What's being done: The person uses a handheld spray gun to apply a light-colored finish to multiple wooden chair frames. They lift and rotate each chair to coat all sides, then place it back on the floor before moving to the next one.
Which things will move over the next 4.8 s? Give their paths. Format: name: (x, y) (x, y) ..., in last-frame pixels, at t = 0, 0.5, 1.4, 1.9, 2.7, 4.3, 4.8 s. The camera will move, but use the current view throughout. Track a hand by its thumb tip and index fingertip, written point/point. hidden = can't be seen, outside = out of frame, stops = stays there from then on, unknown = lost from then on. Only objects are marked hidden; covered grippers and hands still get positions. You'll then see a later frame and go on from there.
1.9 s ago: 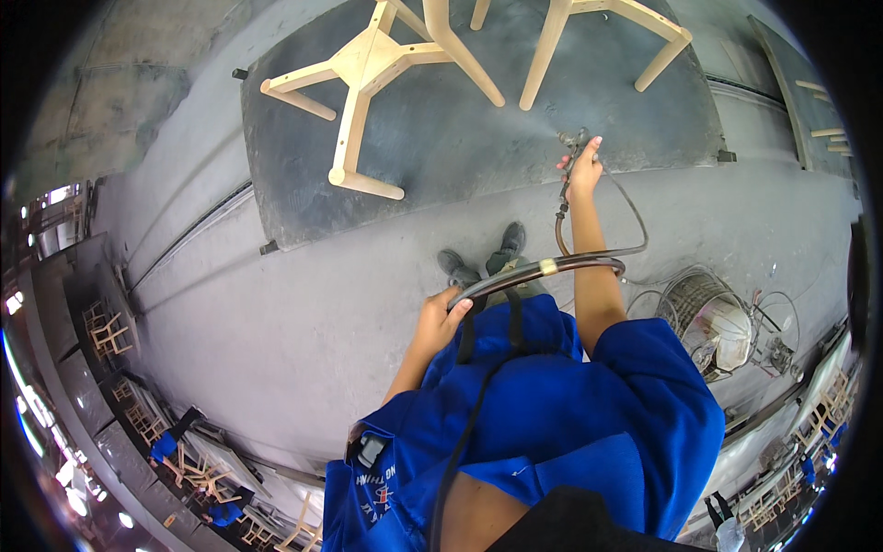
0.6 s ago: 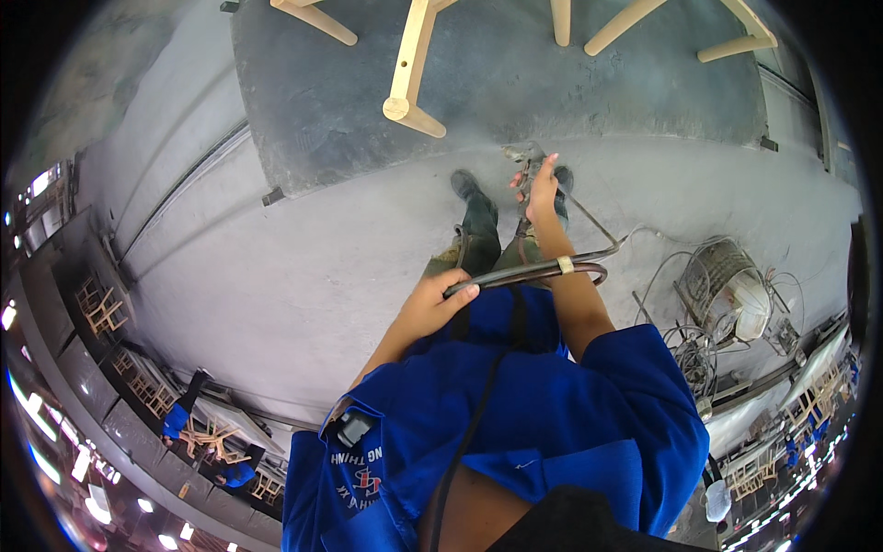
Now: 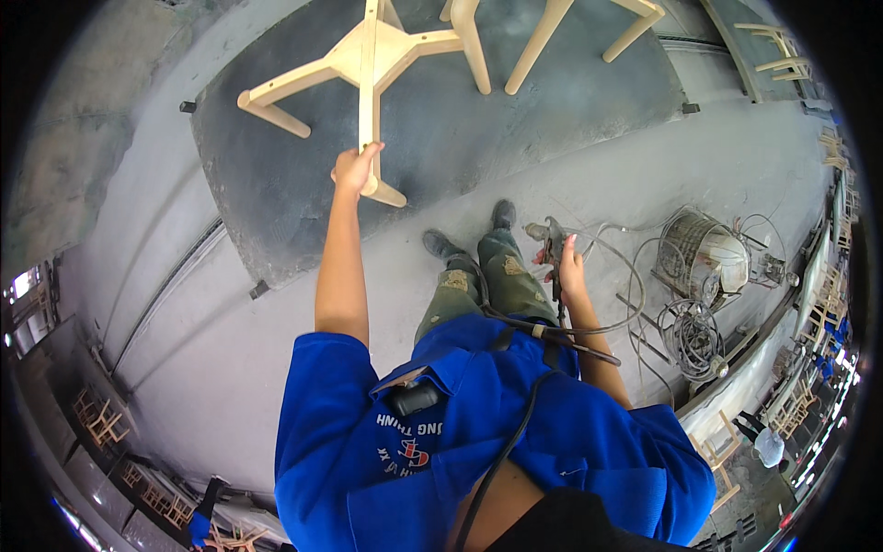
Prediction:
metal spray gun: (553, 241) (589, 208) (574, 164) (556, 150) (448, 196) (447, 131) (429, 136)
taped gray and brown hoses: (538, 331) (558, 292) (554, 274) (522, 307) (500, 306) (456, 213) (401, 294)
light wooden chair frame: (370, 52) (378, 107) (350, 65) stops
left hand: (383, 143)/(375, 154) (454, 162)/(455, 179) (525, 288)/(521, 292) (484, 318)/(484, 311) (460, 341)/(460, 331) (429, 255)/(426, 254) (390, 303)/(390, 294)
right hand: (573, 234)/(545, 248) (613, 202)/(580, 213) (597, 152)/(568, 163) (603, 152)/(545, 146) (482, 176)/(436, 195) (482, 126)/(449, 112) (417, 138)/(432, 122)

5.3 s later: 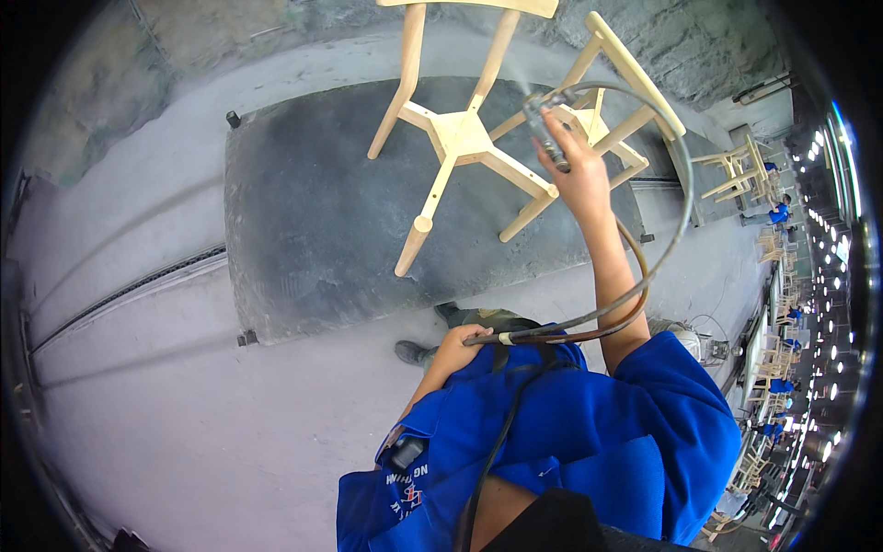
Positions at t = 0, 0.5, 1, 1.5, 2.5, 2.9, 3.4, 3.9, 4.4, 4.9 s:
metal spray gun: (544, 127) (491, 104) (289, 101) (458, 67) (666, 97) (670, 108) (610, 130) (501, 178) (351, 261) (665, 277)
taped gray and brown hoses: (505, 338) (492, 342) (397, 363) (630, 242) (640, 272) (659, 269) (672, 205) (504, 290) (555, 295) (649, 354)
left hand: (490, 334)/(486, 338) (470, 339)/(469, 342) (425, 349)/(435, 358) (567, 306)/(566, 276) (608, 295)/(617, 273) (632, 286)/(639, 268) (637, 258)/(635, 234) (525, 298)/(536, 274) (553, 337)/(552, 315) (635, 276)/(632, 257)
right hand: (536, 147)/(542, 110) (485, 128)/(484, 83) (300, 109)/(308, 90) outside (687, 92)/(664, 89) (676, 94)/(661, 95) unknown

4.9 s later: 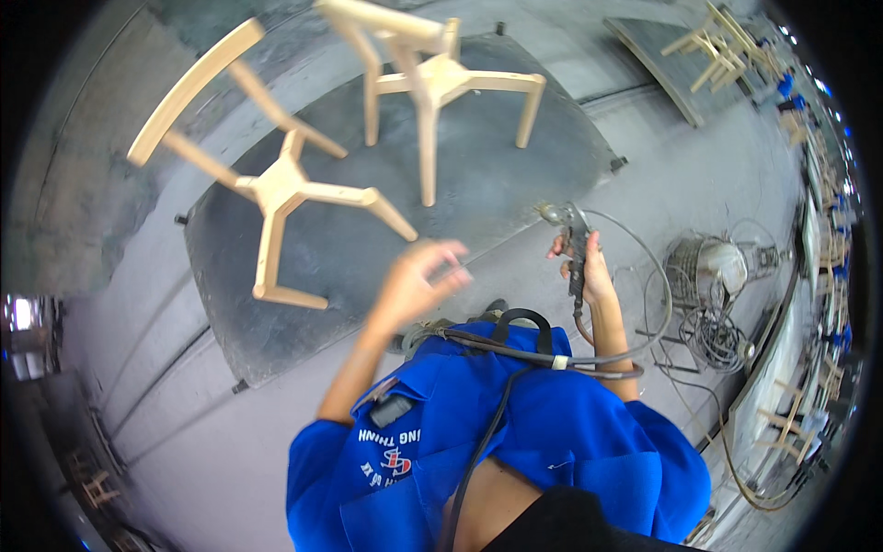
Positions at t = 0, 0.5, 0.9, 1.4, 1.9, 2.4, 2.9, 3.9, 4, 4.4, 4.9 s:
metal spray gun: (574, 237) (640, 238) (684, 167) (674, 128) (661, 95) (634, 100) (635, 174) (532, 134) (530, 113) (576, 107) (557, 98)
taped gray and brown hoses: (560, 363) (637, 320) (676, 225) (665, 165) (685, 149) (665, 176) (652, 236) (605, 201) (601, 181) (623, 164) (595, 186)
light wooden chair frame: (439, 77) (462, 72) (560, 57) (578, 69) (575, 67) (559, 71) (514, 64) (501, 59) (503, 58) (503, 53) (508, 52)
left hand: (462, 275)/(457, 245) (448, 57)/(433, 14) (623, 65)/(625, 28) (591, 46)/(575, 26) outside outside (561, 156)/(546, 155) (526, 125)/(515, 130) (523, 123)/(513, 127) (514, 116)/(503, 120) (516, 123)/(506, 127)
right hand: (595, 230)/(556, 230) (660, 245)/(632, 238) (700, 173)/(672, 170) (686, 128)/(667, 128) (669, 91)/(654, 98) (644, 91)/(628, 99) (637, 164)/(627, 175) (542, 131)/(530, 132) (542, 115)/(528, 110) (599, 112)/(570, 105) (571, 95)/(553, 100)

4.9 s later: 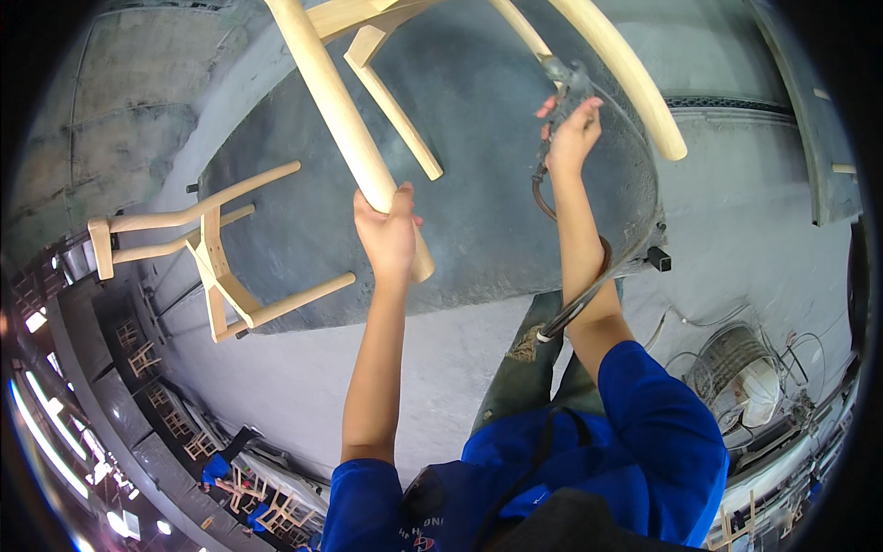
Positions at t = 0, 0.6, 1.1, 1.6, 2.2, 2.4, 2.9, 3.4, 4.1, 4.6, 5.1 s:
metal spray gun: (567, 94) (586, 229) hidden hidden hidden hidden (789, 418) (777, 309) (710, 331) (597, 310) (689, 477)
taped gray and brown hoses: (546, 333) (604, 525) outside outside (696, 537) (692, 502) (685, 482) (664, 430) (640, 460) (595, 433) (614, 503)
light wooden chair frame: (370, 19) (384, 25) (410, 68) (423, 81) (455, 90) (473, 99) (530, 65) (567, 81) stops
left hand: (408, 184)/(393, 188) (457, 248)/(436, 244) (486, 285)/(459, 276) (495, 286)/(467, 278) (500, 290)/(474, 282) (504, 295)/(482, 288) (510, 206)/(495, 208) (637, 416)/(639, 404) (572, 476)/(564, 463) (525, 462)/(520, 461) (547, 490)/(535, 475)
right hand: (598, 97)/(562, 91) (618, 333)/(606, 171) unknown

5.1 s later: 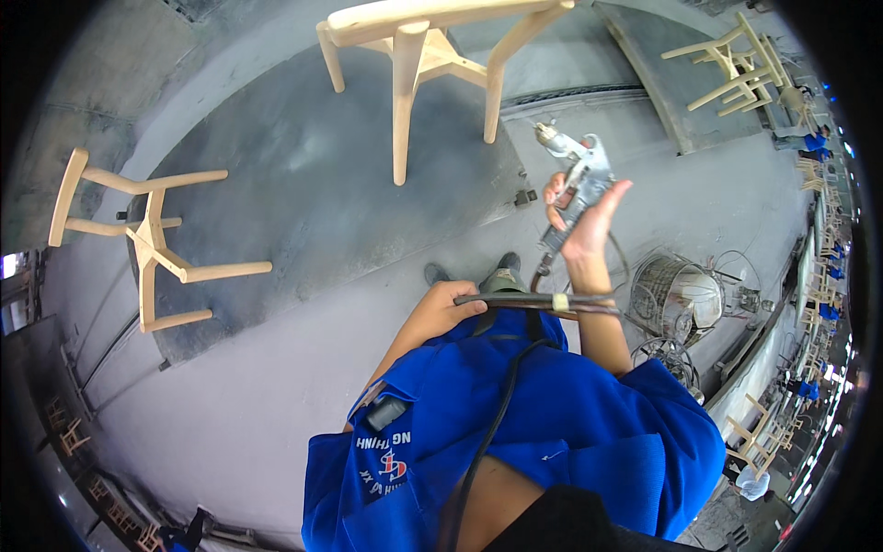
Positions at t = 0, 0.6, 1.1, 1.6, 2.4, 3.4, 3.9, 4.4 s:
metal spray gun: (579, 179) (712, 73) (626, 212) (637, 194) (701, 151) (565, 110) (548, 95) (602, 127)
taped gray and brown hoses: (560, 301) (601, 336) (562, 326) (594, 293) (590, 299) (613, 214) (606, 194) (634, 252)
light wooden chair frame: (430, 52) (430, 52) (422, 57) (446, 138) (418, 101) stops
left hand: (487, 303)/(470, 310) (541, 331)/(538, 314) (309, 42)/(316, 26) (564, 261)/(566, 236) (569, 241)/(565, 246) (558, 217)/(566, 251) (590, 213)/(577, 236) (594, 263)/(581, 265)
right hand: (631, 179)/(565, 149) (745, 45)/(694, 52) (644, 216)/(634, 188) (651, 195)/(635, 176) (733, 173)/(682, 132) (583, 104)/(558, 110) (565, 82)/(540, 91) (614, 120)/(592, 120)

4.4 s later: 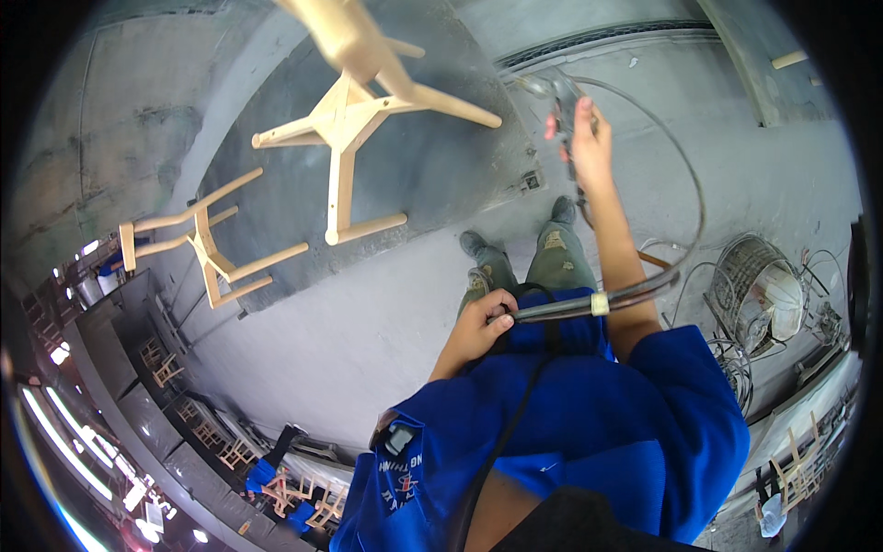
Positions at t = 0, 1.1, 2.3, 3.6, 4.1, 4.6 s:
metal spray gun: (564, 103) (445, 222) (474, 263) (549, 187) (509, 231) (439, 266)
taped gray and brown hoses: (599, 304) (469, 291) (473, 354) (529, 315) (488, 352) (460, 372)
light wooden chair frame: (346, 113) (346, 113) (347, 125) (320, 158) stops
left hand: (514, 319)/(512, 310) (413, 323)/(416, 330) (358, 215)/(359, 213) (499, 308)/(501, 317) (422, 332)/(435, 346) (404, 355)/(416, 366)
right hand: (578, 92)/(553, 91) (455, 201)/(444, 218) (477, 265)/(480, 267) (572, 169)/(544, 185) (549, 233)/(497, 222) (465, 259)/(429, 260)

